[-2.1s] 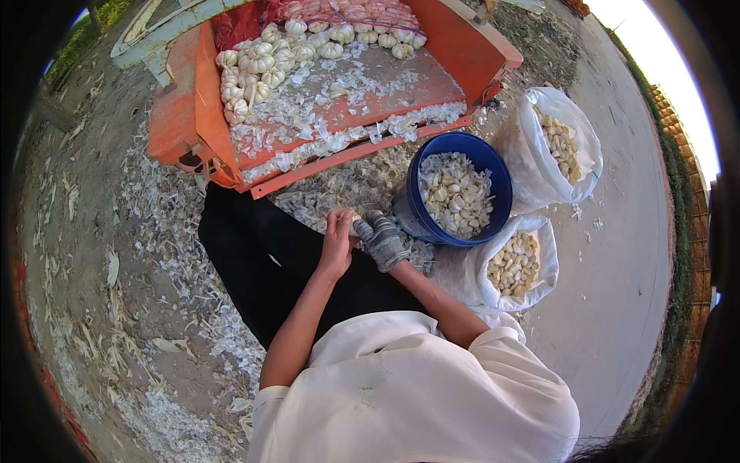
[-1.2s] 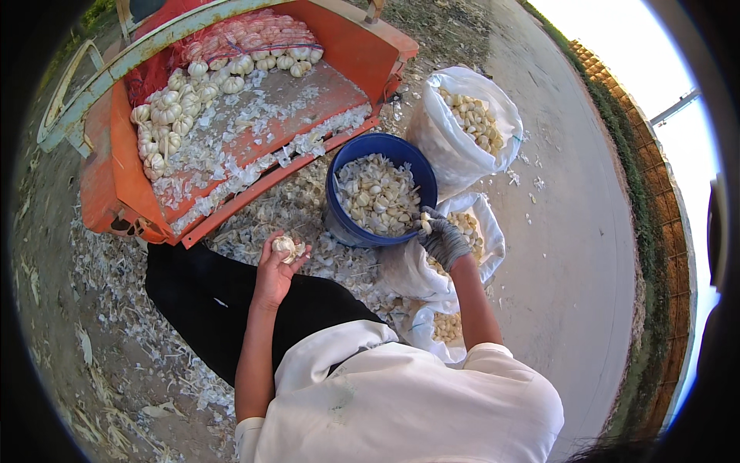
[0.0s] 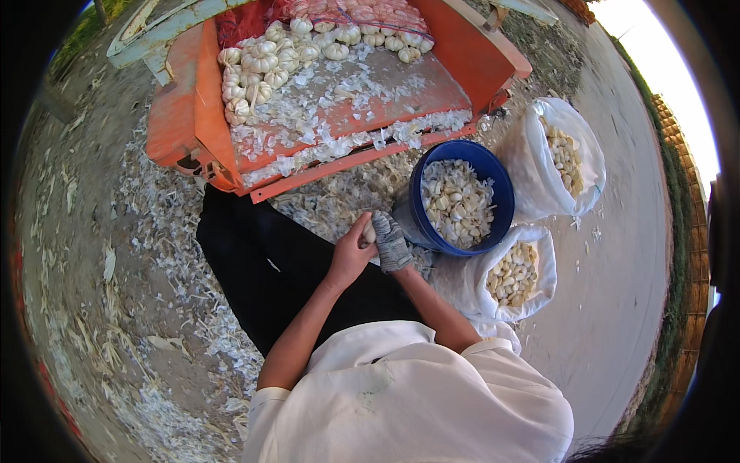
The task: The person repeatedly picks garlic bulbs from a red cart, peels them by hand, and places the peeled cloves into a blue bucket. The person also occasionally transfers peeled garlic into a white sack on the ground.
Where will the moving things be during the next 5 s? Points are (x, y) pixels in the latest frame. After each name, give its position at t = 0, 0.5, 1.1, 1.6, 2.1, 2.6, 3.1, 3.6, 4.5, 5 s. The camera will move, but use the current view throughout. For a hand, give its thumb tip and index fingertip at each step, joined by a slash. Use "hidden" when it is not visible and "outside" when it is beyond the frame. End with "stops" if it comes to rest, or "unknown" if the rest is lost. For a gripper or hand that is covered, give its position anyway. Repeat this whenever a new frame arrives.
white garlic bulb: (368, 231) (369, 228) (365, 238) (364, 234) (381, 235) (393, 240) (396, 247) (387, 242) (376, 245) (372, 225)
left hand: (377, 244)/(373, 215) (379, 236)/(379, 214) (373, 247)/(373, 226) (373, 245)/(377, 223) (387, 249)/(384, 221) (391, 255)/(388, 234) (383, 261)/(387, 242) (380, 260)/(379, 244) (381, 259)/(380, 229) (373, 224)/(378, 219)
right hand: (371, 220)/(370, 219) (455, 187)/(452, 187) (373, 240)/(377, 232) (383, 245)/(382, 236) (432, 227)/(426, 228) (505, 245)/(508, 240) (403, 243)/(399, 240) (391, 243)/(390, 239) (372, 243)/(374, 256) (540, 168)/(537, 170)

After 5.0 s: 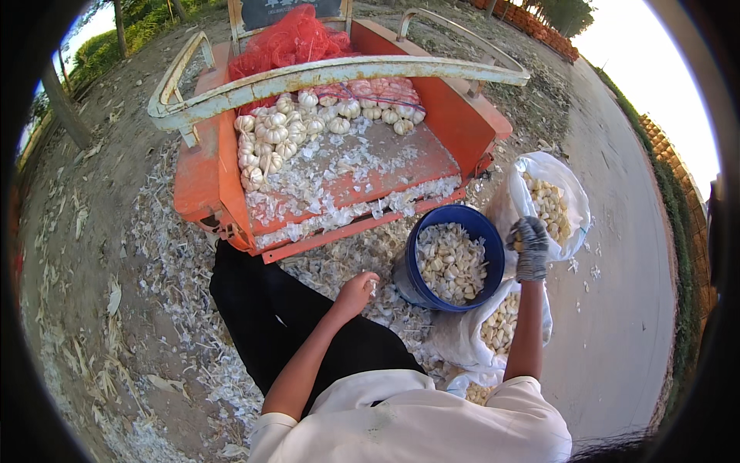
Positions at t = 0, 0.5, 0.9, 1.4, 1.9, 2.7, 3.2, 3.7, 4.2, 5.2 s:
white garlic bulb: hidden hidden hidden hidden (347, 264) (355, 286) (353, 287) (352, 282) (351, 287) (347, 286)
left hand: (373, 285)/(378, 281) (366, 290)/(374, 285) (372, 292)/(372, 280) (365, 274)/(365, 268) (327, 261)/(345, 255) (340, 272)/(357, 274) (342, 274)/(354, 279) (338, 273)/(352, 270) stops
right hand: (522, 221)/(519, 223) (535, 179)/(533, 184) (358, 127)/(359, 113) (367, 138)/(372, 123) (349, 278)/(351, 255) (366, 277)/(364, 270) (360, 283)/(361, 284) (367, 279)/(367, 279) (367, 286)/(365, 283) (432, 268)/(430, 268)

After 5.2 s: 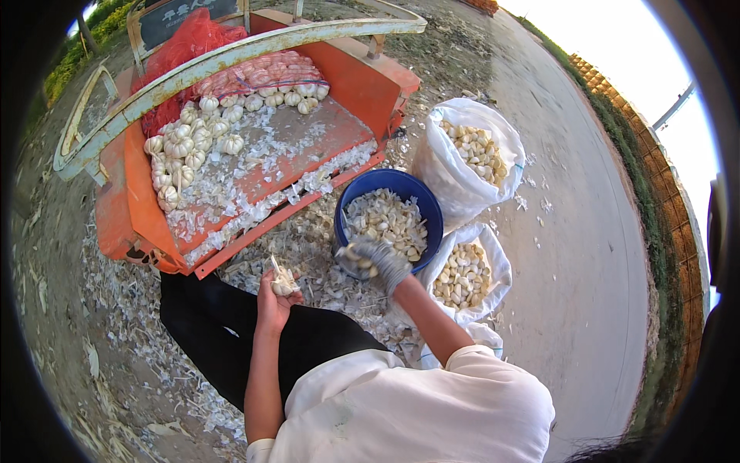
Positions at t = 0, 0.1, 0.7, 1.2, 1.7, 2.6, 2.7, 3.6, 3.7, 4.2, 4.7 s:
white garlic bulb: (283, 281) (284, 282) (284, 278) (284, 279) (282, 281) (284, 275) (284, 274) (305, 269) (302, 278) (317, 280) (306, 276)
left hand: (271, 272)/(283, 268) (270, 272)/(284, 269) (272, 273)/(277, 265) (274, 272)/(278, 265) (272, 274)/(278, 268) (276, 274)/(275, 269) (275, 274)/(275, 269) (313, 285)/(298, 260) (309, 287)/(295, 262) (315, 292)/(315, 266) (313, 284)/(309, 268)
right hand: (360, 242)/(359, 242) (429, 175)/(428, 176) (295, 276)/(295, 272) (302, 271)/(303, 271) (320, 265)/(322, 256) (295, 280)/(293, 274) (295, 280)/(293, 275) (297, 274)/(299, 268) (298, 263)/(296, 273) (316, 248)/(313, 262) (385, 218)/(391, 207)

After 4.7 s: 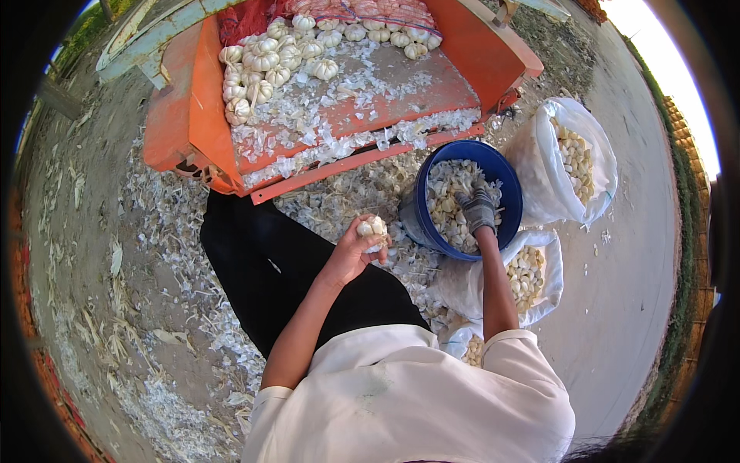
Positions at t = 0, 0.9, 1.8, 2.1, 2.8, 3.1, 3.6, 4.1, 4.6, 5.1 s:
white garlic bulb: (372, 229) (373, 237) (374, 239) (372, 241) (362, 235) (373, 236) (375, 245) (377, 240) hidden hidden
white garlic bulb: (324, 68) (324, 68) (324, 68) (324, 68) (324, 68) (324, 68) (324, 68) (324, 68) (324, 68) (298, 86)
left hand: (378, 240)/(377, 222) (378, 245)/(378, 230) (376, 247)/(374, 230) (377, 257)/(376, 229) (368, 243)/(366, 232) (377, 249)/(379, 230) (385, 257)/(381, 232) (377, 243)/(381, 233) (380, 239)/(381, 224) (350, 211)/(354, 201)
right hand: (467, 191)/(475, 182) (470, 225)/(472, 221) (401, 211)/(406, 199) (376, 245)/(380, 230) (434, 220)/(406, 217) (432, 236)/(422, 215) (377, 242)/(373, 245) (480, 190)/(474, 182) (464, 92)/(465, 84) (302, 102)/(302, 80)

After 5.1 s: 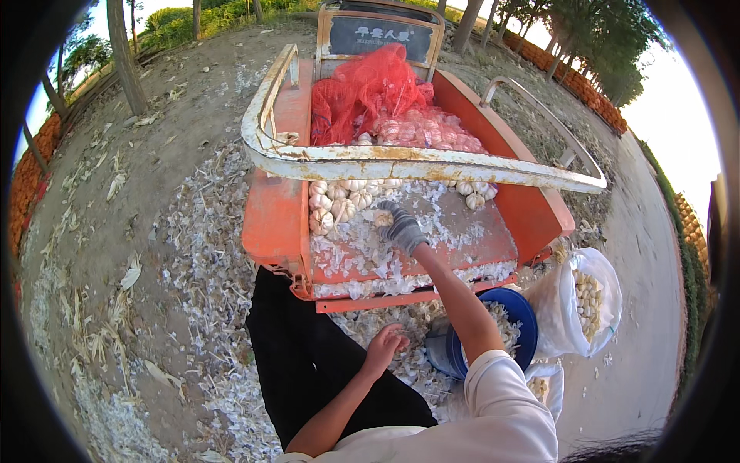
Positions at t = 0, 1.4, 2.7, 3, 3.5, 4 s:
white garlic bulb: (380, 216) (405, 350) (409, 365) (408, 363) (407, 362) (402, 355)
left hand: (397, 336)/(401, 328) (398, 339)/(405, 339) (409, 348)/(412, 358) (406, 346)/(408, 357) (403, 345)/(406, 352) (390, 339)/(403, 344)
right hand: (378, 231)/(381, 208) (418, 352)/(419, 338) (414, 358)/(414, 351) (413, 355)/(412, 349) (411, 356)/(409, 361) (471, 343)/(467, 342)

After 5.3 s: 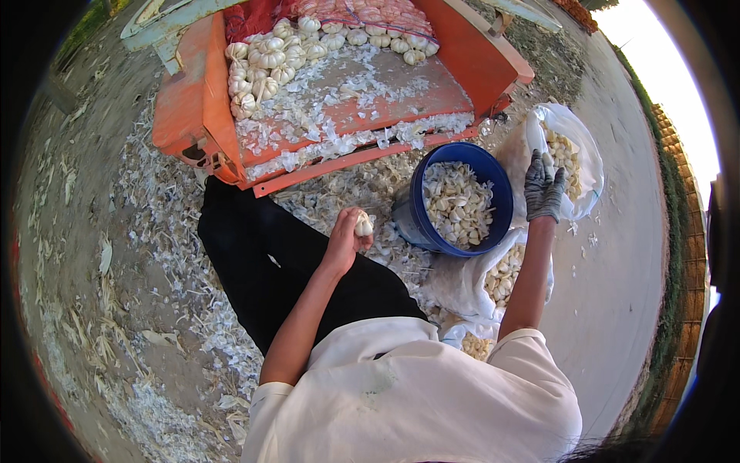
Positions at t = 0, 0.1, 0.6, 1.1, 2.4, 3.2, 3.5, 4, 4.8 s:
white garlic bulb: (363, 225) (365, 225) (359, 228) (373, 231) (380, 234) (384, 231) (381, 220) (371, 218) (373, 220)
left hand: (353, 212)/(362, 214) (357, 211)/(364, 214) (352, 216)/(357, 220) (370, 218)/(365, 225) (381, 245)/(384, 219) (388, 244)/(386, 220) (386, 231)/(381, 212) (377, 227)/(376, 206) (372, 227)/(375, 212)
right hand: (559, 166)/(543, 156) (540, 161)/(521, 155) (379, 228)/(376, 226) (413, 229)/(412, 225) (512, 323)/(517, 327) (388, 234)/(386, 225) (382, 221)/(381, 213) (376, 220)/(373, 213) (456, 202)/(458, 195)

